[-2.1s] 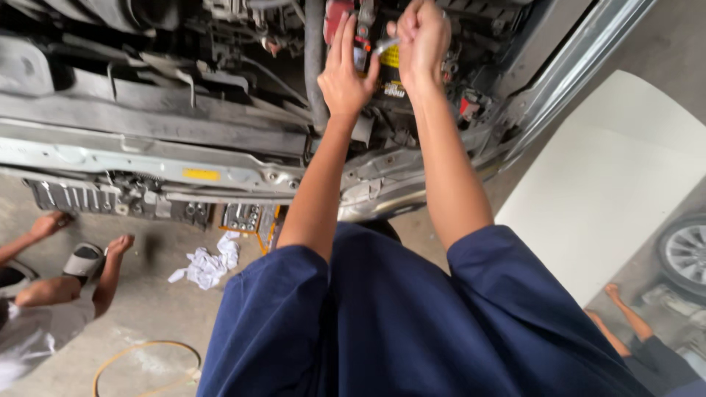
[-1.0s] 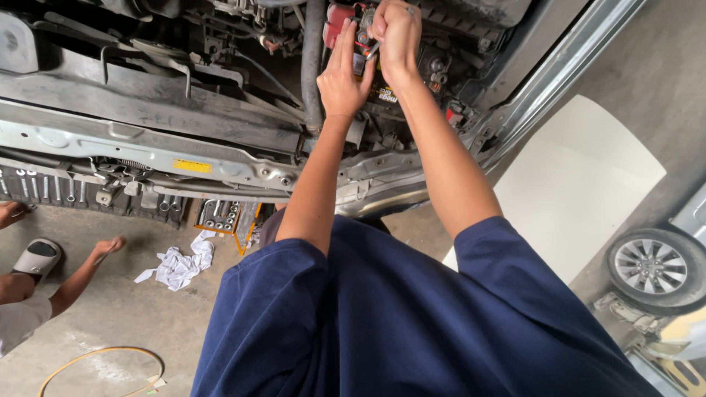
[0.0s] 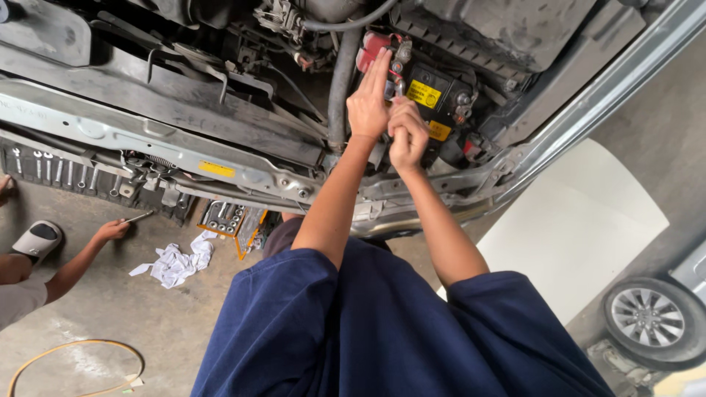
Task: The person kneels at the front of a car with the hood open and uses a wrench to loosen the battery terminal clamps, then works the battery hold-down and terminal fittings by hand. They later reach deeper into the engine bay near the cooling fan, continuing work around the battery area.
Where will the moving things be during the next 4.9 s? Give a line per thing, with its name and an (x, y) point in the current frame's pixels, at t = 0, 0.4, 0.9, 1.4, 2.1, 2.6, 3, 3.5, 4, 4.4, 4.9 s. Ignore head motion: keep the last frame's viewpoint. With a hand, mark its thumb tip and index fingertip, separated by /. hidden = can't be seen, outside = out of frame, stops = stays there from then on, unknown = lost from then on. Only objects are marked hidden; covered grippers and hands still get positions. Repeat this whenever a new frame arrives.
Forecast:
silver wrench: (399, 95) (395, 108) (387, 103) (424, 84) (421, 65) (426, 66) (426, 57) (415, 78) (420, 107) (434, 63) (421, 55)
left hand: (390, 82)/(388, 36) (401, 81)/(388, 40) (398, 78)/(388, 41) (408, 86)/(388, 43) (408, 82)/(407, 49) (408, 81)/(405, 49) (408, 80)/(395, 44) (405, 84)/(385, 43) (406, 78)/(387, 38) (408, 79)/(387, 41) (402, 81)/(385, 43)
right hand: (396, 120)/(393, 129) (377, 128)/(373, 136) (374, 139)/(372, 147) (464, 57)/(465, 59) (454, 14)/(448, 15) (480, 16)/(462, 29) (449, 6)/(446, 11) (428, 56)/(431, 55) (446, 109)/(447, 111) (463, 24)/(455, 27) (431, 18)/(436, 18)

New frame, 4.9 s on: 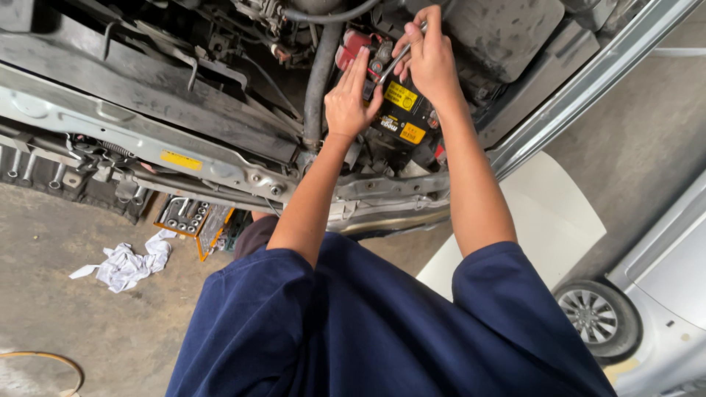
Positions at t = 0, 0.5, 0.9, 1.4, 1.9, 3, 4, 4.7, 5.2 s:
silver wrench: (400, 55) (401, 60) (361, 116) (368, 139) (397, 107) (394, 94) (393, 89) (397, 93) (392, 90)
left hand: (380, 80)/(366, 39) (380, 81)/(376, 49) (378, 82)/(367, 44) (378, 77)/(369, 40) (373, 71)/(373, 24) (358, 55)/outside (363, 50)/outside (384, 66)/(373, 46) (372, 71)/(365, 66)
right hand: (411, 19)/(416, 20) (412, 26)/(415, 28) (351, 121)/(358, 110) (350, 149)/(360, 154) (377, 59)/(364, 80) (375, 61)/(373, 57) (373, 59)/(368, 60) (370, 69)/(372, 66) (373, 67)/(377, 63)

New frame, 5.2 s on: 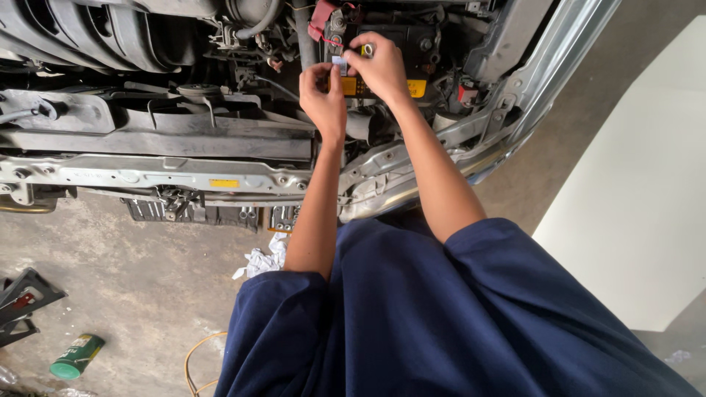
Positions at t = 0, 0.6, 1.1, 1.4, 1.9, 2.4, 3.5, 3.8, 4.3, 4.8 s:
left hand: (334, 48)/(328, 47) (341, 29)/(335, 34) (344, 32)/(336, 32) (346, 31)/(336, 31) (346, 29)/(338, 31) (340, 26)/(333, 39) (343, 26)/(335, 34) (348, 27)/(337, 31) (347, 26)/(336, 32) (349, 31)/(341, 32)

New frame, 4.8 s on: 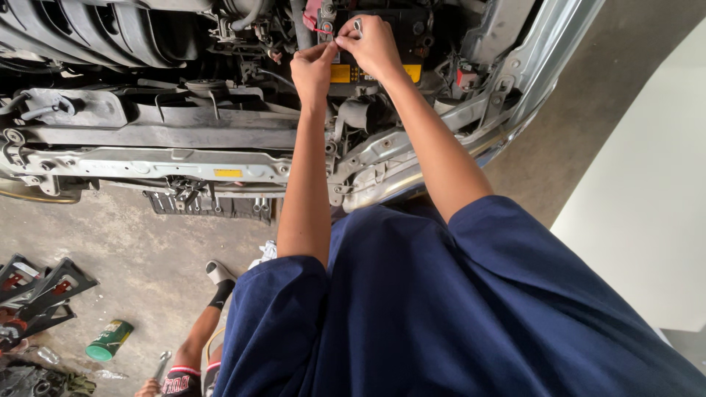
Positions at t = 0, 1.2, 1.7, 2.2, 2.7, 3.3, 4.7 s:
silver wrench: (357, 29) (359, 32) (363, 34) (360, 33) (352, 37) (341, 42) (355, 40)
right hand: (325, 28)/(330, 24) (323, 26)/(327, 24) (333, 24)/(335, 24) (325, 37)/(334, 24) (328, 32)/(332, 27) (339, 31)/(343, 22) (336, 33)/(334, 7)

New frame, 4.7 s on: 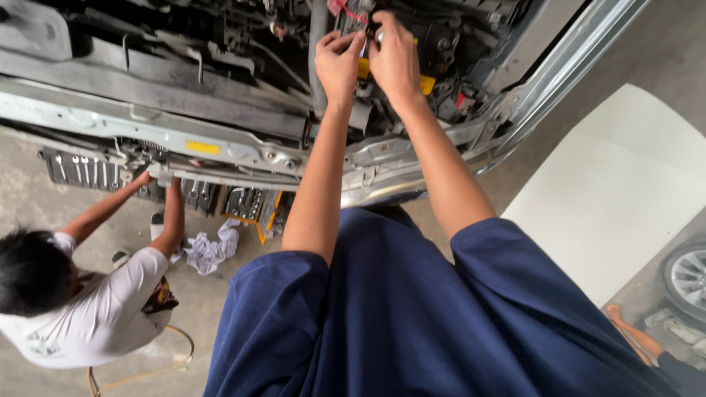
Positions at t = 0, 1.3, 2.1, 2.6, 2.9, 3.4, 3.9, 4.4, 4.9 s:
silver wrench: (381, 39) (384, 37) (383, 40) (389, 41) outside outside (426, 45) (405, 54) (391, 59)
left hand: (370, 11)/(359, 11) (358, 4)/(350, 10) (358, 5)/(350, 13) (364, 13)/outside (382, 19)/outside (377, 19)/outside (358, 10)/outside (335, 26)/(336, 4) (366, 36)/outside
right hand: (363, 26)/(371, 0) (363, 29)/(373, 20) (360, 26)/(373, 9) (370, 12)/outside outside outside (405, 10)/outside (421, 50)/(432, 53) (406, 73)/(400, 42)

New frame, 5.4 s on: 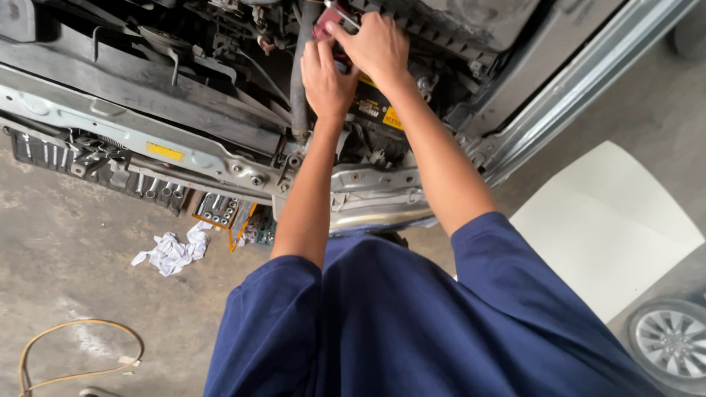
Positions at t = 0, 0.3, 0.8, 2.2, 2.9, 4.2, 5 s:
silver wrench: (345, 17) (349, 21) (347, 22) (381, 19) outside (390, 18) (393, 19)
battery terminal clamp with red cover: (333, 26) (333, 29) (333, 31) (350, 26) (344, 21) (362, 9) (363, 18)
left hand: (359, 46)/(335, 22) (358, 48)/(337, 19) (362, 50)/(339, 28) (365, 47)/outside (391, 35)/outside (366, 1)/outside (370, 23)/outside
right hand: (320, 17)/(358, 23) (335, 13)/(355, 29) (335, 13)/(351, 16) (357, 7)/(369, 10) outside (373, 26)/(385, 40) (367, 33)/(380, 42)

